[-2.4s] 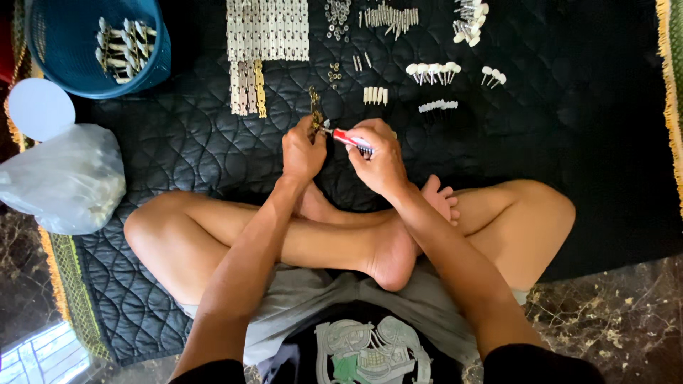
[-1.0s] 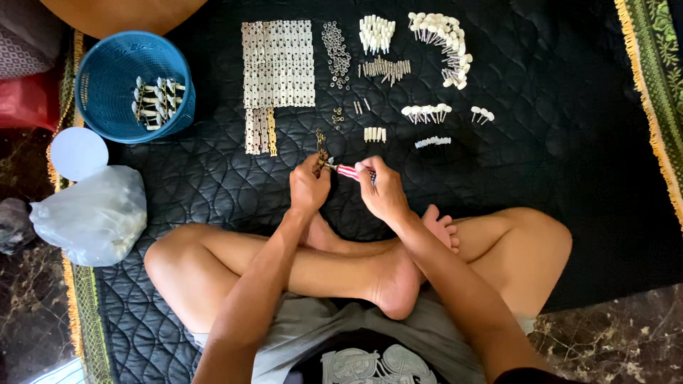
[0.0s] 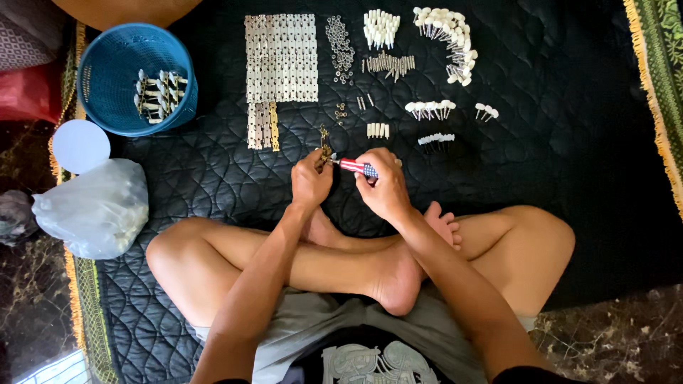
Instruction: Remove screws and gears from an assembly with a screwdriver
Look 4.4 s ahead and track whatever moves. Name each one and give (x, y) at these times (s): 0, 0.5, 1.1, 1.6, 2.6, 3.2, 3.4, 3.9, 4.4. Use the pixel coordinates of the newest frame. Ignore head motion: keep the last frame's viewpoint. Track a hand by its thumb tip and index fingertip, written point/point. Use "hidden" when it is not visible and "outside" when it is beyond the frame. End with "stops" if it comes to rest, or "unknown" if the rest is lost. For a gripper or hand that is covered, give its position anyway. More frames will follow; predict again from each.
flag-patterned screwdriver: (354, 166) (354, 165) (353, 166) (354, 164) (365, 159) (354, 196) stops
gold tuner base plate: (324, 146) (324, 145) (323, 146) (324, 146) (312, 144) (321, 145) (337, 152) stops
bluish-white tuning key with worm shaft: (334, 156) (335, 156) (333, 155) (335, 155) (328, 150) (339, 153) (352, 164) hidden hidden
left hand: (332, 166)/(325, 151) (334, 162)/(327, 149) (330, 163)/(326, 149) (333, 162)/(331, 147) (316, 149)/(322, 146) (326, 152)/(331, 146) (341, 160)/(346, 156) (351, 166)/(357, 162) (337, 161)/(345, 157)
right hand: (356, 173)/(358, 163) (354, 170)/(359, 161) (354, 173)/(356, 164) (359, 172)/(358, 162) (367, 165)/(369, 156) (361, 171)/(358, 169) (354, 169)/(352, 165) (354, 177)/(348, 173) (352, 169)/(351, 167)

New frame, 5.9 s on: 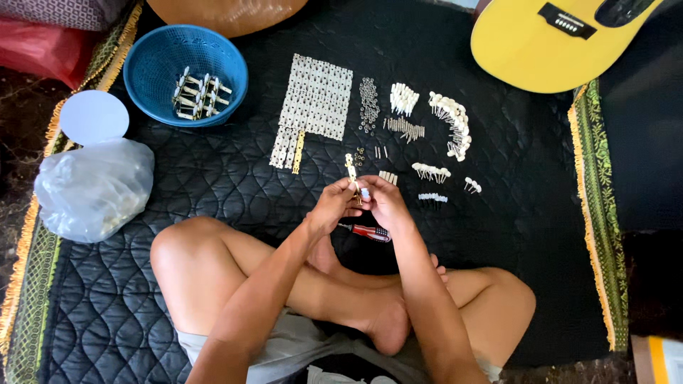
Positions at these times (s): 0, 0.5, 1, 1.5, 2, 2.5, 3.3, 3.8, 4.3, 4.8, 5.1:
gold tuner base plate: (353, 177) (345, 177) (352, 180) (351, 180) (348, 184) (358, 192) (319, 165) (297, 153) (306, 154) (303, 153) (300, 151)
bluish-white tuning key with worm shaft: (365, 194) (356, 186) (364, 191) (362, 194) (370, 194) (380, 194) (453, 202) stops
left hand: (356, 183)/(363, 184) (343, 181)/(352, 181) (350, 184)/(359, 185) (349, 187)/(353, 184) (353, 191)/(361, 192) (365, 200)/(371, 206) (334, 178)/(339, 178) (306, 173)/(305, 173) (309, 172)/(306, 170) (303, 172)/(301, 176) (307, 170)/(286, 178)
right hand: (360, 184)/(359, 179) (406, 178)/(410, 174) (404, 177)/(404, 171) (364, 186)/(362, 194) (364, 199)/(361, 192) (381, 194)/(378, 187) (453, 200)/(453, 195) (454, 202)/(456, 200) stops

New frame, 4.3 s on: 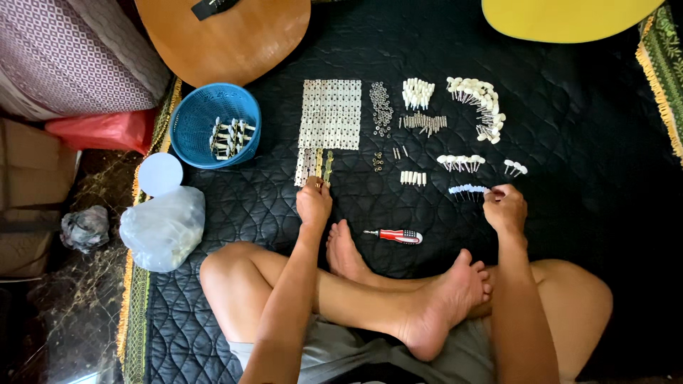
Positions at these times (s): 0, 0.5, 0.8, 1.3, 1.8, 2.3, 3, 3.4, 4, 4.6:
three-key guitar tuner assembly: hidden hidden hidden hidden hidden hidden (208, 148) (198, 135) (281, 154) (372, 202)
left hand: (325, 187)/(322, 186) (322, 189)/(322, 192) (326, 185)/(309, 196) (327, 191)/(319, 190) (330, 184)/(323, 192) (325, 175)/(326, 188) (323, 171)/(327, 179) (346, 173)/(345, 182) (323, 171)/(320, 176) (370, 185)/(371, 181)
right hand: (487, 193)/(492, 191) (487, 194)/(491, 191) (486, 194)/(491, 191) (487, 193)/(493, 190) (496, 189)/(500, 184) (308, 150)/(302, 142) (196, 144)/(197, 142) (191, 122)/(195, 122) (293, 173)/(293, 169) (382, 217)/(380, 208)

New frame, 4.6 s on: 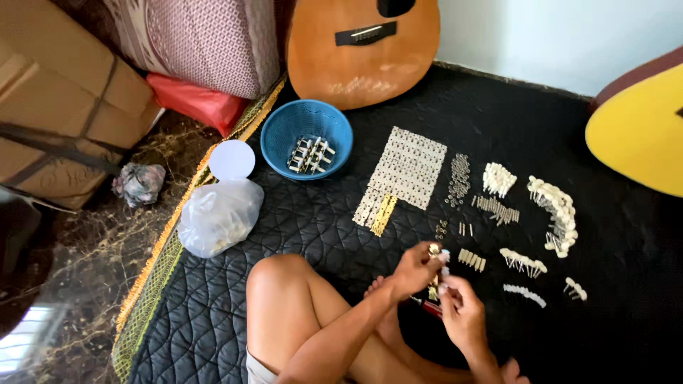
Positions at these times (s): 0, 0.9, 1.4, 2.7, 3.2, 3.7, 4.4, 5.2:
flag-patterned screwdriver: (430, 306) (430, 306) (430, 306) (446, 283) (444, 282) (446, 286) (454, 292) (449, 285)
three-key guitar tuner assembly: (438, 271) (440, 265) (432, 256) (438, 266) (445, 267) stops
left hand: (444, 256)/(442, 250) (444, 264)/(443, 239) (432, 255)/(432, 231) (435, 264)/(444, 251) (440, 268)/(451, 252) (442, 272)/(453, 261) stops
right hand: (443, 291)/(443, 280) (445, 277)/(451, 269) (447, 295)/(457, 291) (455, 293)/(459, 285) (463, 289)/(455, 287) (465, 291)/(458, 292) (476, 292)/(464, 309) (459, 298)/(468, 286)

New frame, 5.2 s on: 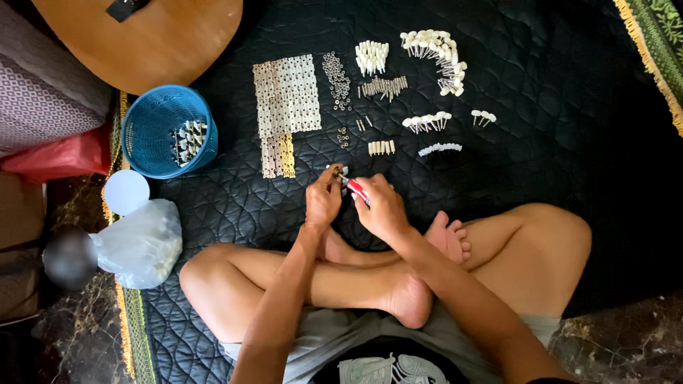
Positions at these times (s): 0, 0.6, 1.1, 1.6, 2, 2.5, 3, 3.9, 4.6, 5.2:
right hand: (356, 196)/(356, 181) (362, 178)/(356, 200) (353, 195)/(351, 185) (349, 192)/(355, 179) (356, 190)/(356, 178) (357, 189)/(354, 177) (359, 191)/(357, 178) (356, 190)/(361, 174) (354, 188)/(356, 176) (356, 186)/(363, 171)

